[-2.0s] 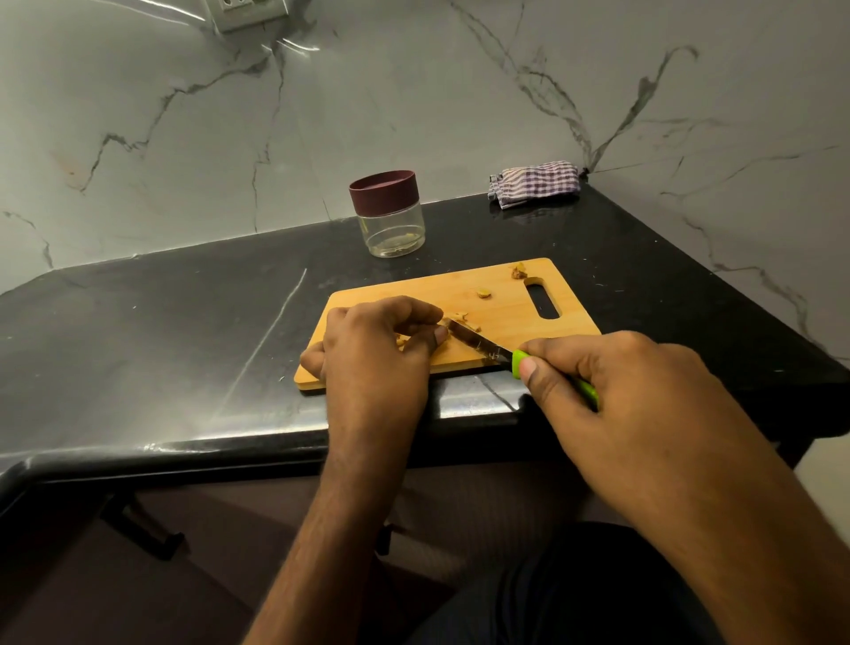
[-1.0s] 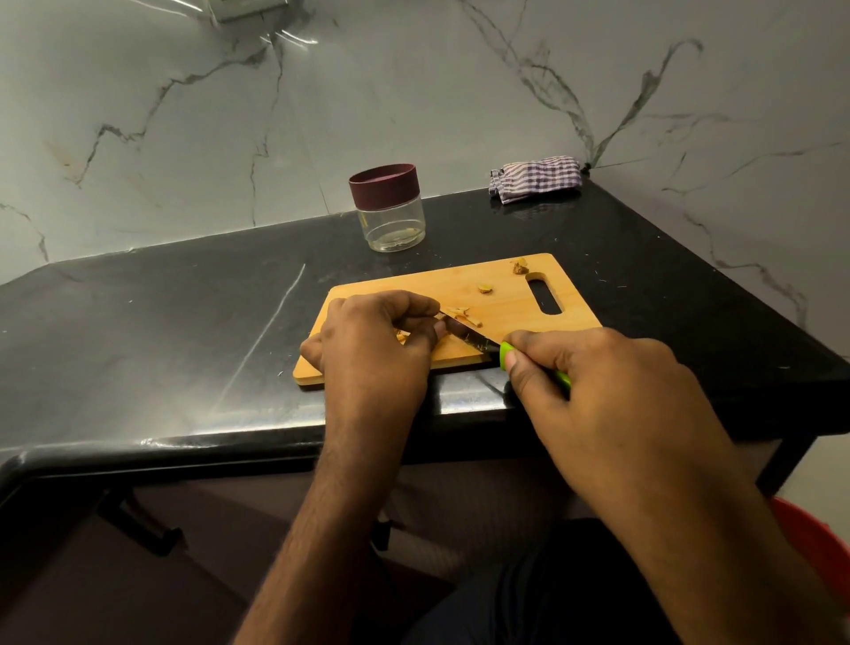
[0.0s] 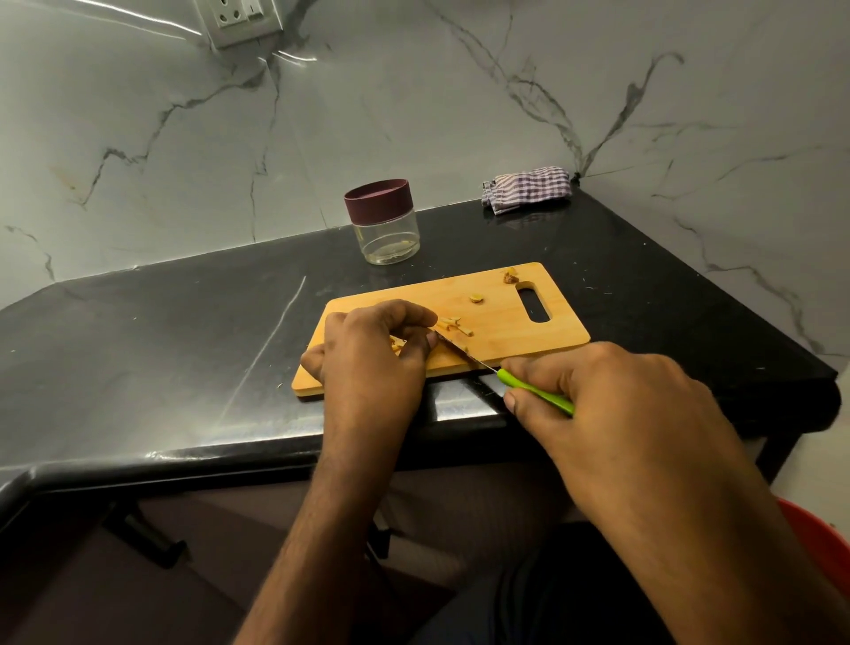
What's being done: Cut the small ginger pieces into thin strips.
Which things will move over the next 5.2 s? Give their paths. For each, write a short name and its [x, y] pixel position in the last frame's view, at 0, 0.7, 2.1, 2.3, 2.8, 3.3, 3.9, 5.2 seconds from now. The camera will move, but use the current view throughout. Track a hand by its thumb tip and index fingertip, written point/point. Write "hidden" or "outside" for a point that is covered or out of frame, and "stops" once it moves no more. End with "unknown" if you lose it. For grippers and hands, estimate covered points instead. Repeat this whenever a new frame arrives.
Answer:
green-handled knife: [501, 374] [490, 365] [492, 362] [481, 357] [498, 368] [508, 368] [507, 360] [492, 359]
left hand: [430, 322]/[432, 306] [429, 325]/[461, 306] [430, 319]/[402, 286] [428, 319]/[405, 283] [429, 320]/[416, 290] [432, 324]/[444, 308] [435, 323]/[442, 301] [427, 321]/[377, 278]
right hand: [491, 373]/[482, 328] [485, 359]/[482, 312] [489, 350]/[483, 345] [477, 343]/[475, 337] [494, 359]/[490, 330] [505, 374]/[500, 331] [505, 356]/[501, 323] [491, 351]/[487, 336]

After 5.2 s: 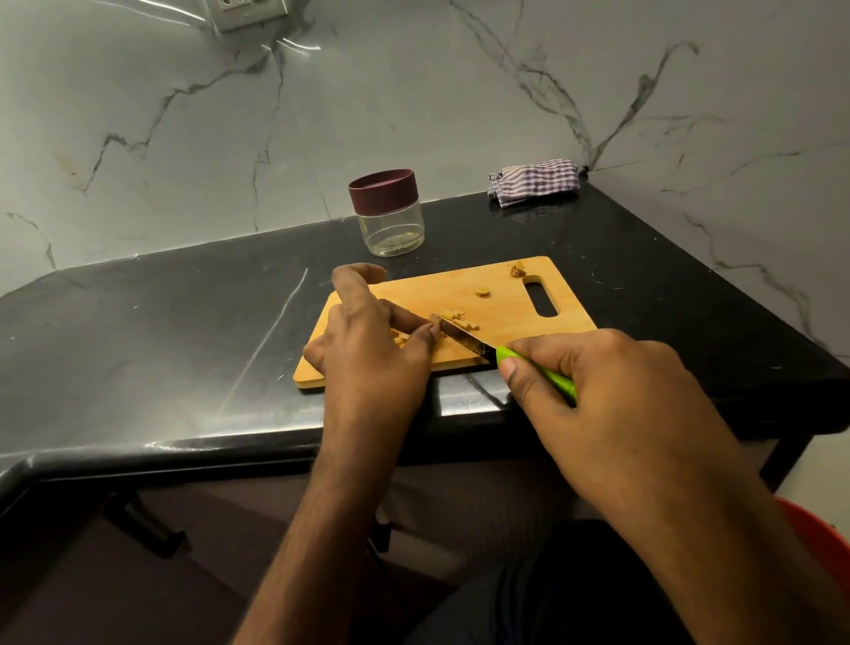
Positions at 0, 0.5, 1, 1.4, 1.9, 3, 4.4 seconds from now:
green-handled knife: [499, 354] [476, 345] [509, 363] [505, 358] [506, 346] [503, 355] [500, 360]
pile of thin ginger strips: [441, 327] [452, 321] [454, 320] [467, 325] [455, 323] stops
left hand: [432, 314]/[382, 269] [429, 319]/[409, 263] [429, 319]/[415, 258] [428, 325]/[463, 308] [416, 317]/[414, 270] [410, 336]/[415, 309] [423, 333]/[450, 336]
right hand: [500, 345]/[495, 329] [471, 334]/[467, 318] [507, 354]/[503, 309] [504, 354]/[503, 308] [506, 347]/[503, 314] [500, 341]/[499, 355] [499, 340]/[494, 348]

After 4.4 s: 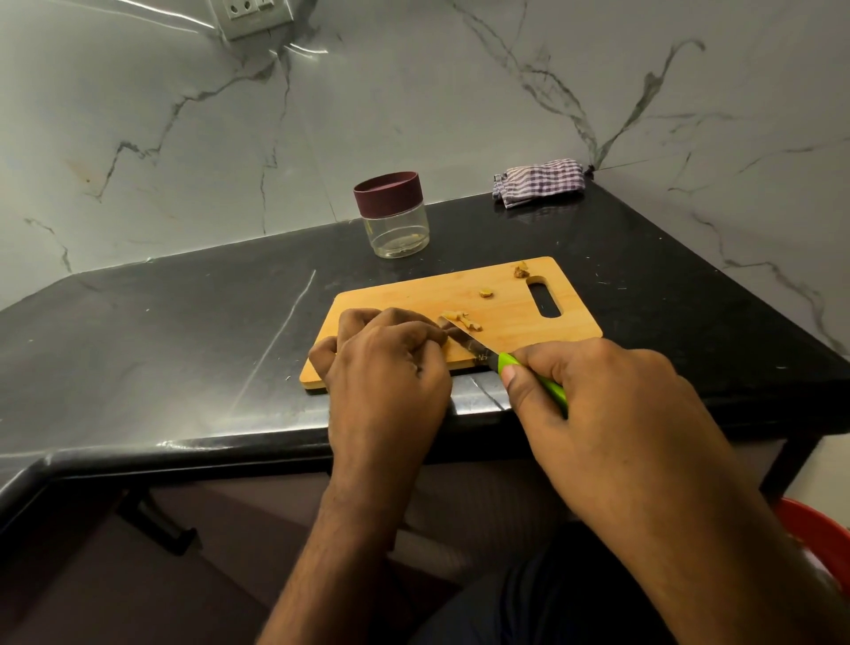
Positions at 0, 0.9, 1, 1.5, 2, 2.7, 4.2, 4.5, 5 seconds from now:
green-handled knife: [501, 360] [513, 368] [515, 367] [505, 363] [516, 343] [438, 349] [354, 362] [335, 364] [358, 366]
pile of thin ginger strips: [456, 323] [457, 323] [457, 322] [463, 324] [457, 319] [393, 337] [341, 331] [331, 330] [356, 330]
left hand: [427, 334]/[453, 337] [416, 336]/[439, 335] [416, 335]/[438, 335] [440, 341]/[463, 321] [426, 333]/[420, 292] [415, 327]/[391, 292] [310, 325]/[320, 292] [308, 332]/[320, 291] [326, 329]/[335, 294]
right hand: [500, 341]/[496, 349] [511, 365]/[506, 321] [513, 367]/[509, 318] [508, 366]/[504, 315] [514, 339]/[510, 302] [438, 343]/[441, 322] [350, 367]/[351, 296] [327, 364]/[329, 297] [363, 369]/[368, 306]

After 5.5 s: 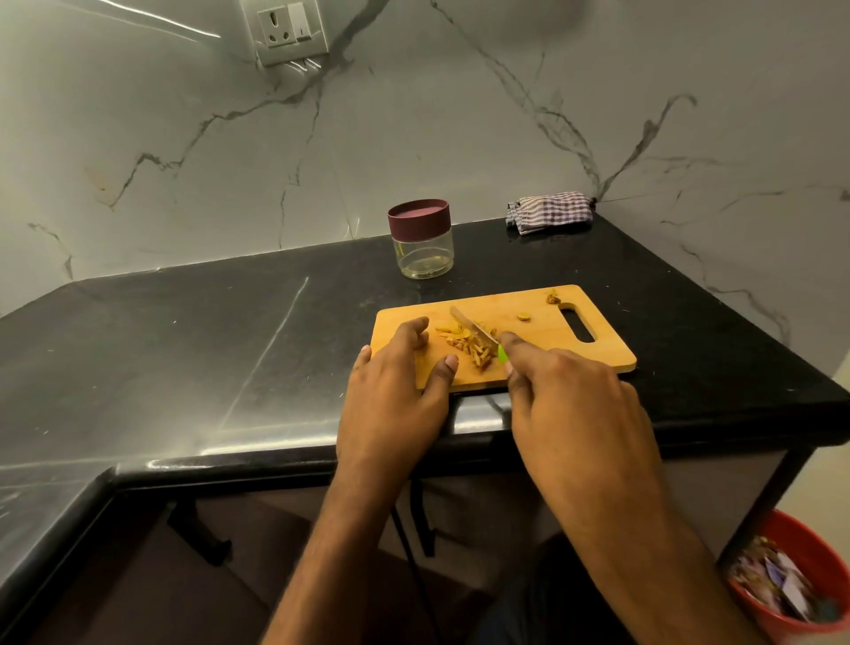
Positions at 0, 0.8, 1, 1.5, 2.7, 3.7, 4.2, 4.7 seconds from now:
green-handled knife: [499, 350] [507, 339] [528, 340] [546, 337] [531, 343] [527, 352] [556, 339] [565, 344]
pile of thin ginger strips: [467, 343] [452, 328] [457, 331] [463, 323] [457, 331] stops
left hand: [451, 352]/[428, 314] [487, 347]/[450, 289] [506, 355]/[458, 284] [485, 323]/[460, 268] [460, 315]/[445, 277] [509, 311]/[478, 284] [489, 305]/[467, 283] [515, 311]/[509, 307]
right hand: [507, 349]/[502, 294] [510, 339]/[507, 292] [532, 332]/[525, 292] [551, 332]/[543, 299] [540, 340]/[529, 309] [539, 367]/[521, 316] [565, 348]/[559, 300] [576, 336]/[570, 307]

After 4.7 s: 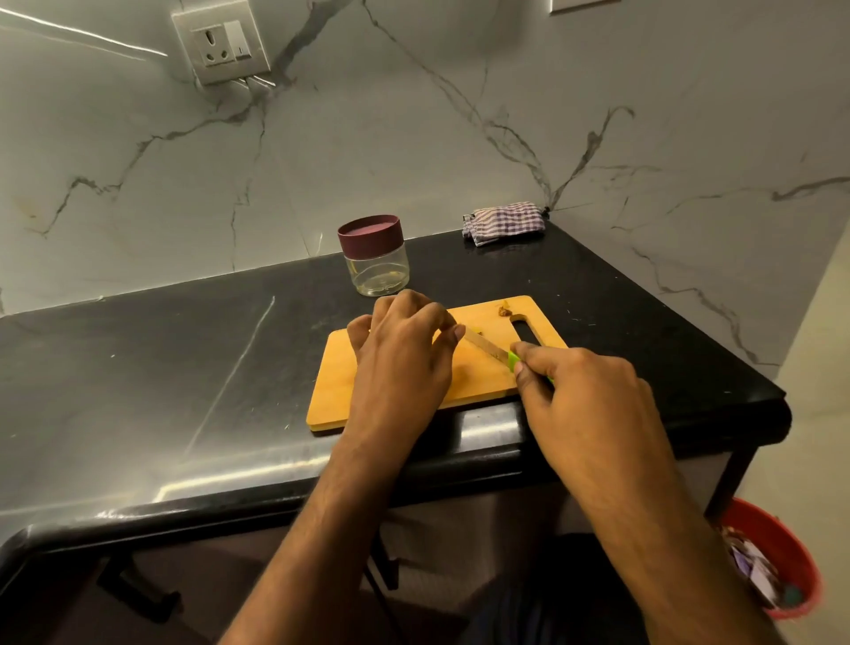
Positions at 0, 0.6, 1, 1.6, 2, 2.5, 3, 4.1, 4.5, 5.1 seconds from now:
green-handled knife: [511, 359] [532, 347] [532, 344] [527, 371] [535, 372] [526, 380] [534, 376] [539, 359] [528, 377] [523, 378]
small ginger chunk: hidden [477, 326] [473, 328] [467, 356] [470, 356] [472, 354] [471, 354] [479, 344] stops
left hand: [462, 328]/[457, 324] [476, 321]/[476, 294] [475, 318]/[475, 312] [459, 347]/[471, 337] [460, 344]/[467, 330] [468, 342]/[463, 312] [468, 345]/[458, 318] [466, 334]/[456, 320] [478, 335]/[473, 331] [476, 338]/[472, 332]
right hand: [520, 351]/[515, 321] [543, 331]/[539, 309] [547, 326]/[540, 307] [528, 365]/[522, 344] [532, 365]/[528, 343] [519, 367]/[503, 328] [530, 368]/[517, 328] [539, 353]/[530, 315] [522, 364]/[507, 327] [516, 369]/[501, 325]

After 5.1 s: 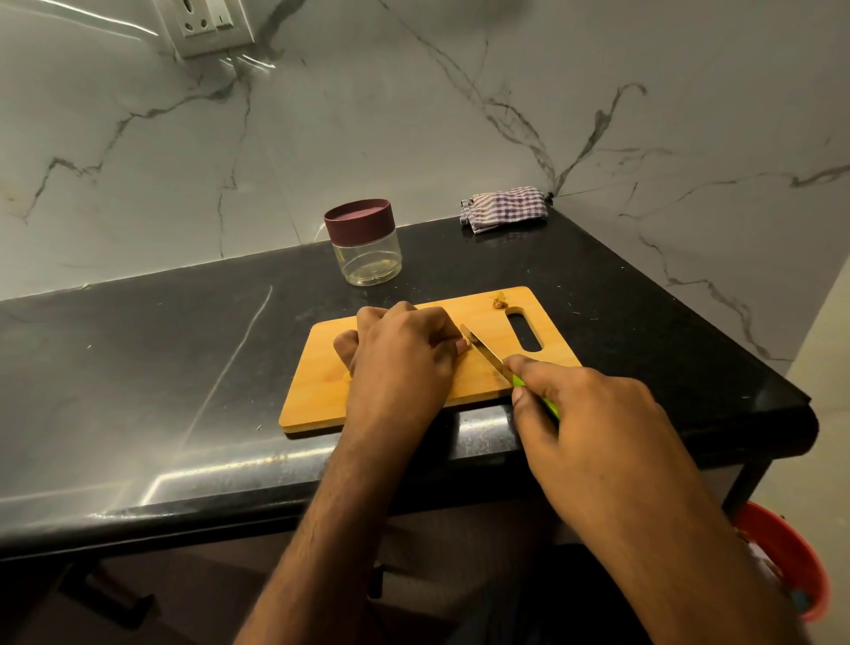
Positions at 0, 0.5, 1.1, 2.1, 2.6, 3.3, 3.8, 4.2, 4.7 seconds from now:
green-handled knife: [514, 379] [487, 361] [517, 376] [515, 391] [523, 379] [536, 412] [518, 385] [503, 381] [500, 389]
right hand: [506, 369]/[492, 319] [500, 384]/[488, 341] [514, 366]/[501, 321] [512, 396]/[497, 339] [517, 374]/[507, 328] [533, 393]/[518, 395] [513, 370]/[499, 344] [501, 396]/[490, 350] [504, 401]/[486, 342]

